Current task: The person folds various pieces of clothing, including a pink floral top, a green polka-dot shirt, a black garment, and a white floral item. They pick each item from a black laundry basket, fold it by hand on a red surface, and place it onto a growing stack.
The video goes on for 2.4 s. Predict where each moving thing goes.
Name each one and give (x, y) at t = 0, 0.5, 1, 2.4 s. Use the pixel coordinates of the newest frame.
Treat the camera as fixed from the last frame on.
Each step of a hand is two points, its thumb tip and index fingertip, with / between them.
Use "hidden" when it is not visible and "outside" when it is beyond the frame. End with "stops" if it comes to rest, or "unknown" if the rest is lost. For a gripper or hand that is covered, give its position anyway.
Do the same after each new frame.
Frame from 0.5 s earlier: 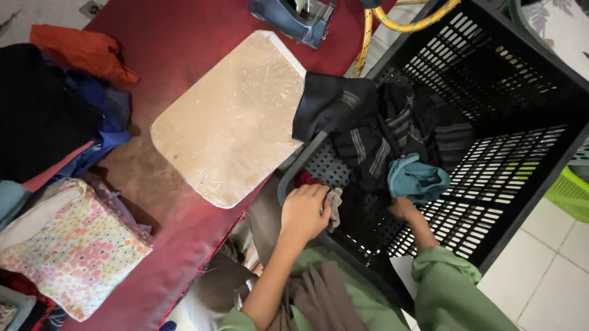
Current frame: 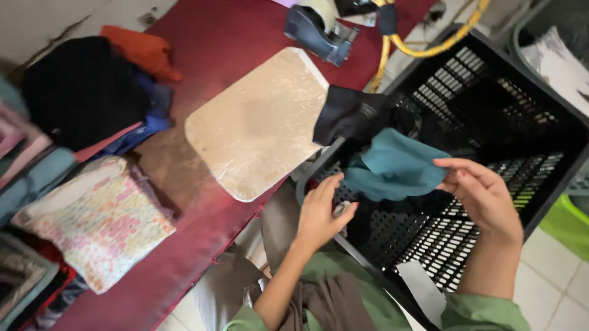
teal garment: (398, 166) (259, 188) (209, 208) (223, 176)
left hand: (354, 206)/(340, 177) (216, 211)/(229, 203) (174, 238)/(155, 225) (252, 192)/(239, 180)
right hand: (460, 174)/(439, 166) (283, 151)/(281, 107) (254, 169)/(256, 167) (281, 195)/(264, 175)

